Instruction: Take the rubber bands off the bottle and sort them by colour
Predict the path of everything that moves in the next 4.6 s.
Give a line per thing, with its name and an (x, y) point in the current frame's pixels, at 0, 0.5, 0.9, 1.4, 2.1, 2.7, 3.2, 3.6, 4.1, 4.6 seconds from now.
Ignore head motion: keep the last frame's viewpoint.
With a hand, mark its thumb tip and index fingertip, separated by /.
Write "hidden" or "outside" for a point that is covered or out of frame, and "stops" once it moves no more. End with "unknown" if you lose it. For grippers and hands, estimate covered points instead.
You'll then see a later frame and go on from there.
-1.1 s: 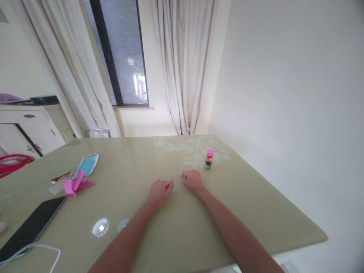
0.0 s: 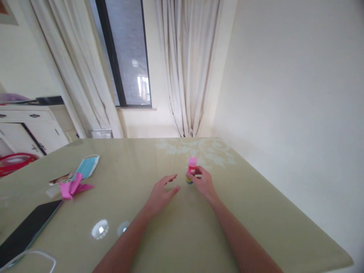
small clear plastic bottle: (191, 173) (176, 183) (174, 182) (173, 181) (167, 177) (170, 178) (180, 172) (184, 174) (186, 171) (184, 174)
pink bottle cap: (193, 162) (187, 178) (186, 176) (187, 176) (209, 176) stops
bunch of coloured rubber bands: (191, 174) (176, 183) (174, 182) (173, 181) (168, 177) (170, 178) (180, 172) (185, 174) (186, 171) (184, 174)
left hand: (178, 186)/(178, 176) (174, 186)/(175, 176) (174, 186)/(173, 176) (172, 186)/(173, 176) (166, 179)/(167, 171) (165, 181)/(170, 168) (179, 182)/(178, 172) (180, 185)/(178, 174) (177, 182)/(176, 172) (176, 180)/(172, 178)
right hand: (188, 173)/(190, 171) (185, 173)/(186, 179) (184, 178)/(184, 172) (184, 181)/(185, 166) (208, 175)/(206, 168) (175, 186)/(175, 183) (177, 181)/(175, 182) (183, 174)/(187, 172) (186, 172)/(189, 170) (184, 173)/(187, 173)

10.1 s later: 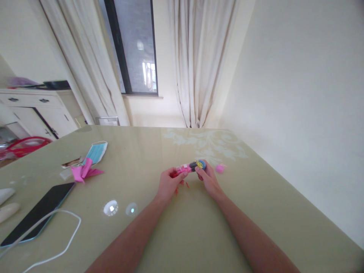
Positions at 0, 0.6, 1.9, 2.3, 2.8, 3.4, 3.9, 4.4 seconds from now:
small clear plastic bottle: (192, 167) (193, 166) (191, 163) (191, 163) (191, 162) (187, 164) (171, 158) (178, 159)
bunch of coloured rubber bands: (189, 168) (189, 168) (188, 170) (188, 170) (187, 169) (184, 180) (178, 185) (180, 187)
left hand: (188, 171)/(185, 173) (189, 173)/(187, 173) (187, 174)/(185, 167) (188, 174)/(186, 168) (188, 174)/(186, 168) (182, 167)/(183, 162) (175, 162)/(173, 159) (179, 165)/(179, 161)
right hand: (195, 167)/(196, 167) (197, 165)/(197, 163) (198, 160)/(201, 150) (201, 161)/(200, 150) (200, 162)/(201, 150) (188, 169)/(191, 155) (183, 178)/(178, 174) (181, 180)/(178, 166)

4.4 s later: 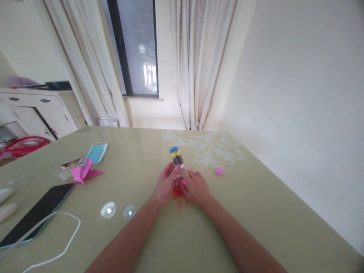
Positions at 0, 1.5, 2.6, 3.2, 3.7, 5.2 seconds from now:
left hand: (179, 167)/(178, 163) (171, 162)/(172, 161) (173, 163)/(173, 160) (172, 163)/(173, 161) (176, 165)/(176, 163) (174, 164)/(173, 161)
right hand: (180, 182)/(178, 168) (181, 182)/(179, 180) (179, 182)/(176, 168) (180, 182)/(176, 169) (179, 182)/(177, 169) (178, 185)/(176, 166)

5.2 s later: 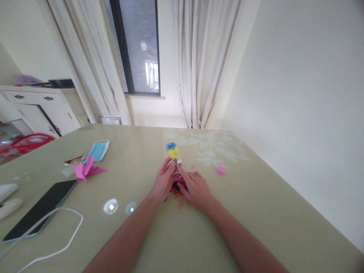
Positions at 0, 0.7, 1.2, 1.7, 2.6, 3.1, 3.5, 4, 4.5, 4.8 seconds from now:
small clear plastic bottle: (175, 157) (171, 156) (172, 155) (183, 160) (171, 156) (171, 157) (174, 157) (179, 158) (172, 156) (173, 156)
left hand: (176, 163)/(174, 159) (172, 160)/(170, 158) (172, 160)/(171, 157) (182, 167)/(183, 162) (171, 159)/(172, 157) (172, 160)/(172, 158) (173, 161)/(175, 159) (178, 164)/(179, 161) (172, 160)/(172, 158) (173, 161)/(174, 158)
right hand: (179, 183)/(177, 164) (180, 182)/(176, 174) (180, 182)/(176, 169) (179, 183)/(179, 170) (180, 183)/(176, 175) (180, 182)/(177, 178) (179, 183)/(176, 167) (182, 181)/(178, 168) (180, 182)/(176, 173) (179, 184)/(176, 167)

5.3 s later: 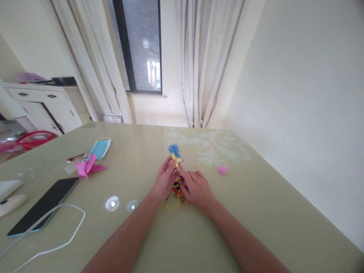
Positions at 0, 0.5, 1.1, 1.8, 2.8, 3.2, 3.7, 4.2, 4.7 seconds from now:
right hand: (181, 181)/(177, 167) (181, 182)/(178, 175) (182, 182)/(181, 180) (179, 183)/(179, 165) (180, 182)/(180, 163) (182, 181)/(179, 168) (185, 179)/(181, 175) (183, 181)/(182, 179) (182, 180)/(180, 176)

